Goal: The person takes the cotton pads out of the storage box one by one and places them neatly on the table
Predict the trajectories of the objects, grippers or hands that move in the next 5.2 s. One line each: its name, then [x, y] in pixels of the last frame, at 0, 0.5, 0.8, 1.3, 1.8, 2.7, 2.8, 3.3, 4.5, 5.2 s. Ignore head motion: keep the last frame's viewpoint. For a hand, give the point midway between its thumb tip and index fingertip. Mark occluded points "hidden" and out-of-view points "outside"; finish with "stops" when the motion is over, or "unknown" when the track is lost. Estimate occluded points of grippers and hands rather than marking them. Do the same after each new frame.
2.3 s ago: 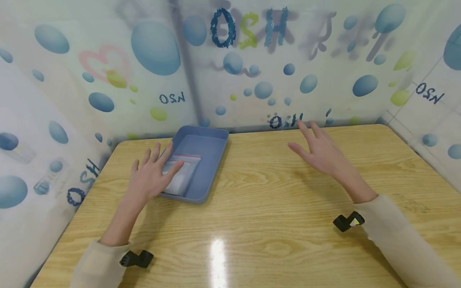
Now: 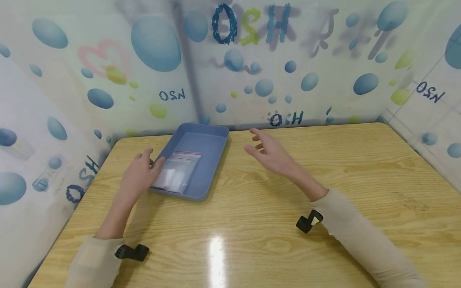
small clear zip bag with cotton pad: [174, 174] [174, 174] [174, 174] [174, 174] [174, 174] [174, 174] [174, 174] [187, 176] stops
left hand: [153, 154] [151, 160] [149, 162] [152, 162] [158, 164] [163, 166] stops
right hand: [243, 137] [232, 140] [228, 142] [219, 147] [209, 156] [198, 166] [197, 167] [195, 173] [190, 169] [189, 167]

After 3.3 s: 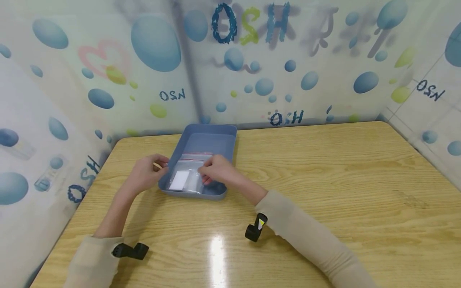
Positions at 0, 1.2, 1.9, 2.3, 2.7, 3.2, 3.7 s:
small clear zip bag with cotton pad: [187, 175] [183, 174] [184, 173] [186, 172] [187, 169] [196, 159] [205, 151]
right hand: [195, 172] [190, 169] [190, 167] [189, 165] [193, 162] [202, 154] [212, 145]

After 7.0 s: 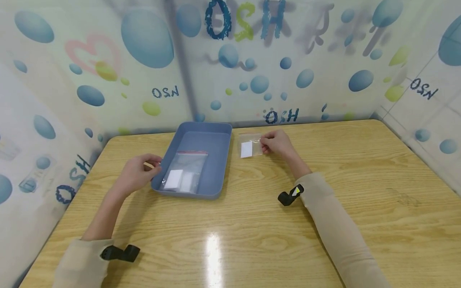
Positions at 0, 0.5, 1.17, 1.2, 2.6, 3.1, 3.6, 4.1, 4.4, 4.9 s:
right hand: [257, 140] [258, 141] [257, 132] [256, 131] [228, 137] [218, 145] [210, 153] [203, 158] [199, 162] [197, 171]

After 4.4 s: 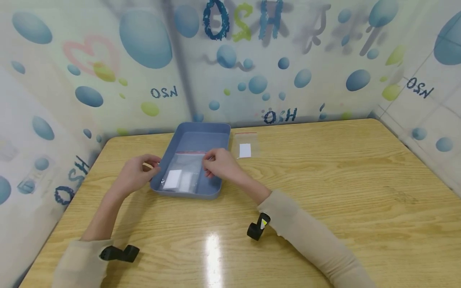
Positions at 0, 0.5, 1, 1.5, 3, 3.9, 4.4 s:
larger clear zip bag with cotton pad: [184, 172] [184, 172] [184, 172] [184, 170] [184, 167] [196, 156] [212, 148]
right hand: [198, 162] [196, 172] [195, 173] [190, 164] [189, 160] [201, 148] [214, 140]

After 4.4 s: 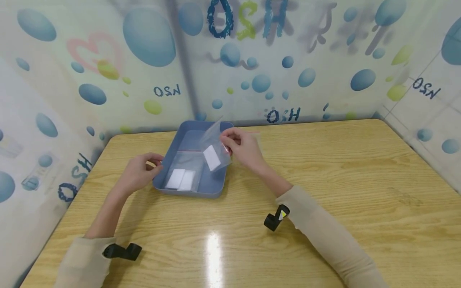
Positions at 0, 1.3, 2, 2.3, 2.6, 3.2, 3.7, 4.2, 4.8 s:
larger clear zip bag with cotton pad: [215, 147] [247, 135] [263, 131] [268, 132] [273, 133] [280, 136] [283, 138] [281, 141] [277, 142]
right hand: [217, 139] [250, 124] [265, 121] [270, 121] [275, 121] [282, 124] [288, 127] [290, 134] [287, 137]

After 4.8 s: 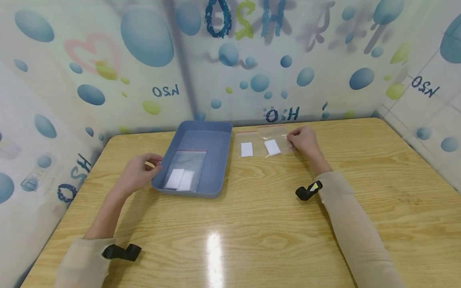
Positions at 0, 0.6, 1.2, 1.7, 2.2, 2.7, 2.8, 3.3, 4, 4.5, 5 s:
right hand: [286, 136] [286, 138] [288, 132] [277, 128] [266, 126] [255, 128] [252, 129] [241, 133] [224, 143] [211, 150] [203, 156]

